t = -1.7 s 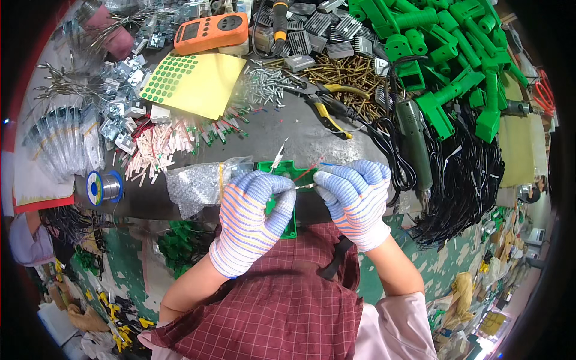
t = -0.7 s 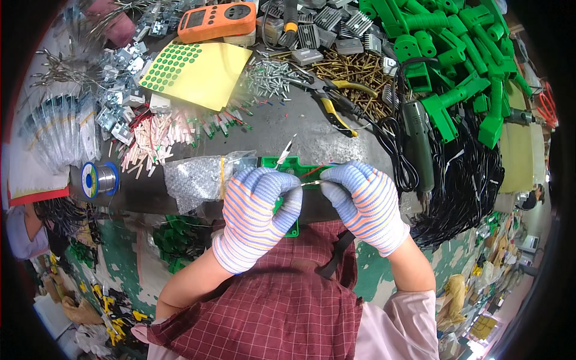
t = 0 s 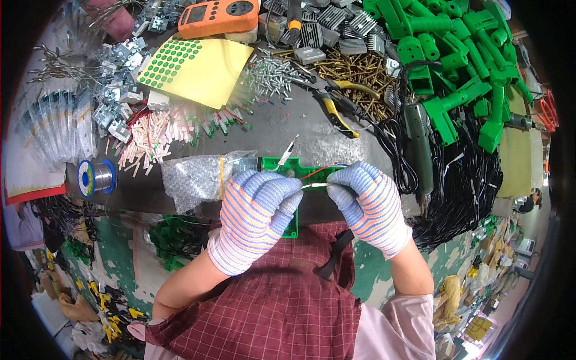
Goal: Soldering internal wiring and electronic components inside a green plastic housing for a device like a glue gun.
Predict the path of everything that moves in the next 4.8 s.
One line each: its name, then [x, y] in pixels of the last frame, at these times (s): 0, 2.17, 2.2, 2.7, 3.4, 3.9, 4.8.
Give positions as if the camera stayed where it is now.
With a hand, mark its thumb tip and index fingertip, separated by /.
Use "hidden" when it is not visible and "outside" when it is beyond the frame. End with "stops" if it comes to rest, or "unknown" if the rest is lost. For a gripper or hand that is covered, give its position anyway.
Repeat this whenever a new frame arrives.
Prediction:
white sleeved wire: [316, 185] [316, 195] [316, 193] [308, 192] [303, 172] [317, 174] [317, 174]
metal thermostat switch with lead: hidden hidden hidden hidden hidden [116, 159] [146, 201]
left hand: [296, 195]/[293, 186] [301, 201]/[298, 189] [301, 201]/[298, 188] [294, 200]/[290, 190] [288, 184]/[284, 176] [125, 148]/[121, 139] [141, 213]/[126, 192]
right hand: [330, 193]/[335, 181] [330, 200]/[333, 191] [329, 200]/[332, 191] [356, 218]/[367, 199] [355, 176]/[361, 150] [396, 196]/[411, 172] [303, 253]/[309, 231]

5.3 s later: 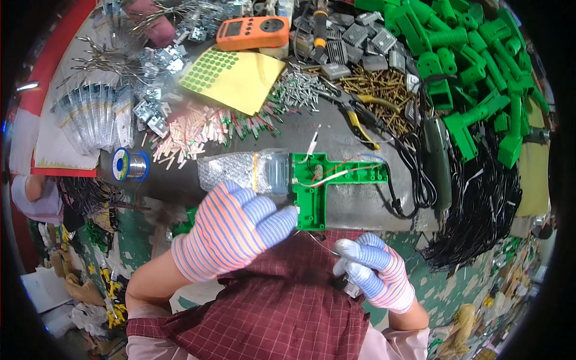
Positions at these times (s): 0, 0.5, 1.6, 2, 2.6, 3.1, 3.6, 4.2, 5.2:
green plastic housing with bubble-wrapped blade: [311, 177] [311, 177] [310, 187] [308, 193] [307, 195] [304, 196] [302, 192] [303, 186] [304, 186]
white sleeved wire: [335, 175] [335, 175] [335, 175] [335, 175] [335, 175] [335, 175] [335, 175] [334, 215] [326, 220]
metal thermostat switch with lead: [352, 287] [359, 272] [385, 256] [380, 257] [380, 266] [376, 275] [368, 268] [344, 250] [333, 244]
left hand: [271, 231]/[289, 214] [280, 251]/[290, 242] [263, 203]/[253, 183] [262, 208]/[251, 194] [256, 214]/[260, 194] [254, 203]/[243, 201] [252, 204]/[240, 202] [255, 203]/[239, 197] [258, 202]/[243, 190]
right hand: [346, 268]/[339, 240] [347, 275]/[338, 256] [378, 214]/[363, 214] [373, 221]/[361, 217] [372, 224]/[364, 228] [375, 225]/[356, 224] [369, 218]/[362, 225] [359, 214]/[359, 199] [332, 208]/[322, 196]

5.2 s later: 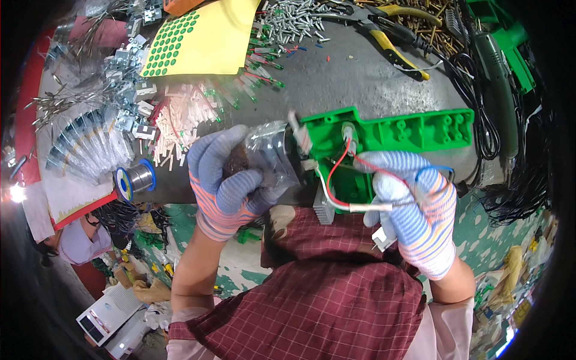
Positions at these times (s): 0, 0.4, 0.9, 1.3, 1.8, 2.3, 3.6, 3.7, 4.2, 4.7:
green plastic housing with bubble-wrapped blade: [333, 151] [342, 146] [342, 141] [347, 139] [350, 141] [350, 141] [349, 142] [348, 141] [342, 134] [336, 135]
white sleeved wire: [371, 207] [378, 185] [376, 182] [374, 164] [367, 160] [368, 160] [373, 126] [369, 126] [362, 110] [357, 120]
metal thermostat switch with lead: [383, 238] hidden hidden hidden [367, 250] hidden [349, 192] [347, 194] [331, 193] [334, 195]
left hand: [280, 181]/[254, 174] [310, 188]/[305, 173] [323, 173]/[334, 153] [330, 166]/[333, 149] [328, 153]/[326, 132] [327, 157]/[333, 137] [318, 164]/[329, 132] [317, 164]/[329, 130] [315, 155]/[325, 121] [304, 163]/[320, 132]
right hand: [378, 183]/[361, 164] [376, 179]/[365, 169] [366, 202]/[348, 179] [362, 192]/[359, 176] [366, 278]/[367, 195] [347, 236]/[355, 199] [383, 204]/[365, 185] [380, 203]/[365, 187] [358, 207]/[359, 180] [346, 207]/[352, 178]

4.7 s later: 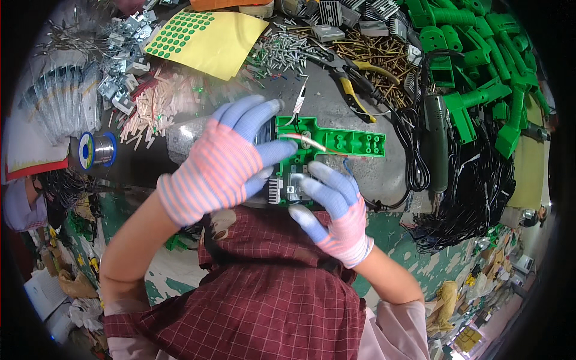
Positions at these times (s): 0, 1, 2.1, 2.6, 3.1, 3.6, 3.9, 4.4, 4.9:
white sleeved wire: [313, 143] [305, 172] hidden hidden hidden hidden hidden hidden hidden
metal thermostat switch with lead: [297, 186] [309, 187] [303, 194] stops
soldering iron with black and orange handle: hidden hidden outside outside outside [419, 171] [405, 157] stops
piece of solder wire: hidden hidden [305, 226] [267, 241] [254, 163] [278, 172] [277, 170] [282, 173] [290, 175]
left hand: [264, 167]/[284, 144] [291, 211]/[305, 205] [239, 220]/[240, 208] [255, 245]/[260, 228] [239, 177]/[237, 164] [259, 172]/[262, 161] [255, 175]/[258, 163] [258, 177]/[270, 165] [267, 180]/[275, 170]
right hand: [292, 211]/[303, 186] [324, 179]/[316, 167] [312, 251]/[309, 233] [278, 242]/[291, 234] [335, 0]/outside [451, 162]/[443, 154] [440, 141]/[432, 139] [439, 142]/[431, 138] [444, 146]/[435, 139]

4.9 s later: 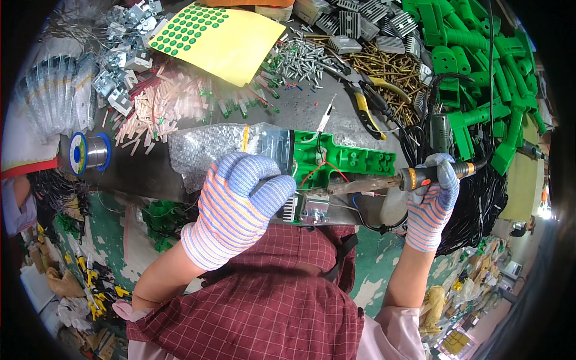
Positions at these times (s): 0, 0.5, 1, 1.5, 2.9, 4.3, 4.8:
soldering iron with black and orange handle: [409, 178] [409, 180] [410, 179] [407, 180] [421, 185] [424, 189] [423, 189]
piece of solder wire: [300, 192] [305, 192] [264, 173] [324, 123] hidden hidden hidden
left hand: [275, 195]/[285, 186] [279, 195]/[293, 188] [278, 150]/[265, 134] [327, 131]/[326, 113] [309, 173]/[335, 153] stops
right hand: [447, 166]/[438, 158] [443, 170]/[435, 163] [444, 171]/[437, 161] [440, 166]/[434, 161] [453, 177]/[449, 168] [457, 182]/[453, 175] [456, 182]/[452, 176]

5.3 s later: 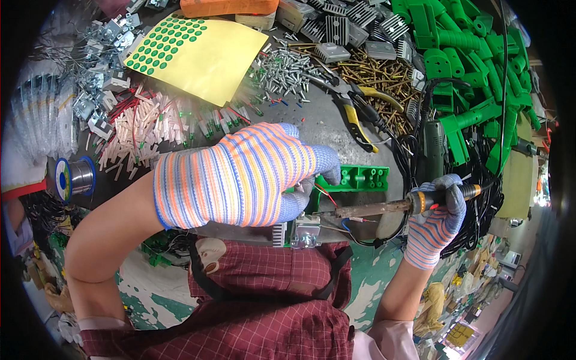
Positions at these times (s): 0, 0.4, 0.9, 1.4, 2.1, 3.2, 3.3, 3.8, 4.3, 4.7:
piece of solder wire: hidden [329, 174] [311, 191] [311, 191] [305, 201] [306, 212] [310, 208] [306, 213] [303, 212] [286, 213]
left hand: [297, 194]/[322, 176] [306, 192]/[316, 174] [305, 199]/[305, 189] [297, 195]/[302, 185] [292, 193]/[299, 185] [288, 198]/[303, 189] [294, 197]/[308, 188] [289, 203]/[303, 193] [292, 205]/[303, 196] [290, 212]/[303, 199]

